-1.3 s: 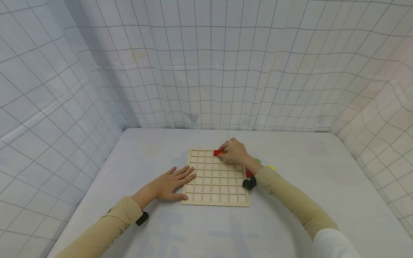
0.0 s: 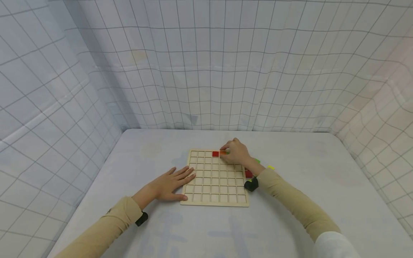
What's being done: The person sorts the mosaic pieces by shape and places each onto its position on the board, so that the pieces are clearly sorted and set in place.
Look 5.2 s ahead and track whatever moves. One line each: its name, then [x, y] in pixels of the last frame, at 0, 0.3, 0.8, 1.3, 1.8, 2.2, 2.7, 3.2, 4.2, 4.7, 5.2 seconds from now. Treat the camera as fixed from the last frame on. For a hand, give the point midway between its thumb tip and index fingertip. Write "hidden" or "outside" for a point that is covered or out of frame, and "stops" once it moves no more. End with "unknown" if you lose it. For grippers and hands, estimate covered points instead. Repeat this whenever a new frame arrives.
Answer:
lime green square tile: [257, 161] [257, 161] [257, 161] [257, 161] [257, 161] [257, 161] [256, 162] [256, 162] [256, 161] [254, 158] [247, 155]
right hand: [214, 153] [217, 153] [227, 153] [238, 152] [246, 155] [249, 158] [250, 162] [251, 163] [251, 162] [249, 159] [241, 156]

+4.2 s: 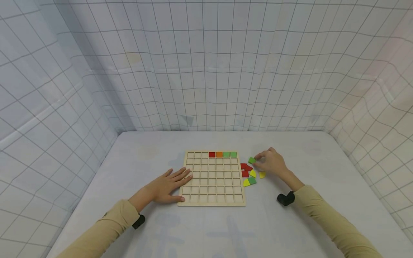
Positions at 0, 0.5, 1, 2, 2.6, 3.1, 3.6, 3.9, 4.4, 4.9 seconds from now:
lime green square tile: [252, 161] [250, 157] [243, 155] [227, 152] [217, 152] [212, 152] [208, 153] stops
right hand: [248, 162] [245, 159] [238, 156] [221, 153] [212, 153] [207, 153] [203, 153] [201, 154] stops

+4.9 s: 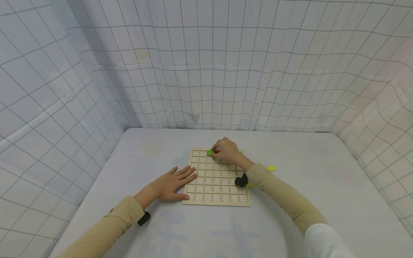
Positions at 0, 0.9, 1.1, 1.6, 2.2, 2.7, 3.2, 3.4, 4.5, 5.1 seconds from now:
right hand: [205, 153] [205, 154] [207, 153] [215, 151] [228, 150] [238, 154] [245, 160] [247, 164] [249, 178] [250, 180]

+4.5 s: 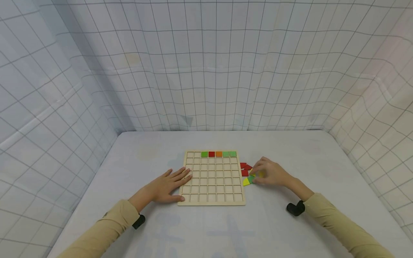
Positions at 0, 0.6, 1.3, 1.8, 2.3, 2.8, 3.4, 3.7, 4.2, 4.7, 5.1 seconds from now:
medium green square tile: [252, 179] [252, 180] [251, 178] [247, 172] [238, 165] [229, 160] [217, 157] [211, 155] [204, 152] [199, 152] [198, 153]
right hand: [244, 179] [245, 180] [246, 179] [241, 172] [232, 165] [223, 161] [211, 157] [205, 155] [198, 153] [193, 153] [192, 153]

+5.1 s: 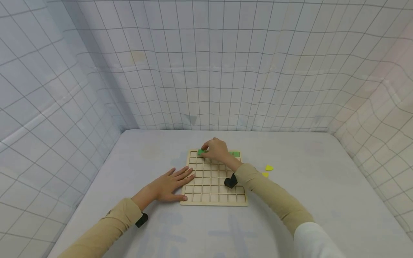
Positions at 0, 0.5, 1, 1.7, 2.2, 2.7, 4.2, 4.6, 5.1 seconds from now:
right hand: [195, 152] [195, 153] [194, 154] [201, 151] [212, 149] [222, 153] [242, 171] stops

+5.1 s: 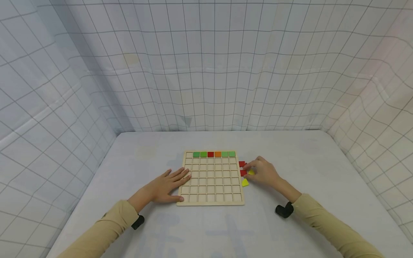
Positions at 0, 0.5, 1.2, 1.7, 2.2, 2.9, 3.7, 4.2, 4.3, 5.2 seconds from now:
red square tile: [243, 173] [244, 173] [245, 171] [237, 168] [225, 164] [213, 159] [202, 156] [197, 154] [196, 153] [190, 153]
right hand: [237, 173] [238, 174] [239, 171] [231, 167] [218, 165] [207, 160] [196, 156] [191, 155] [190, 155] [183, 154]

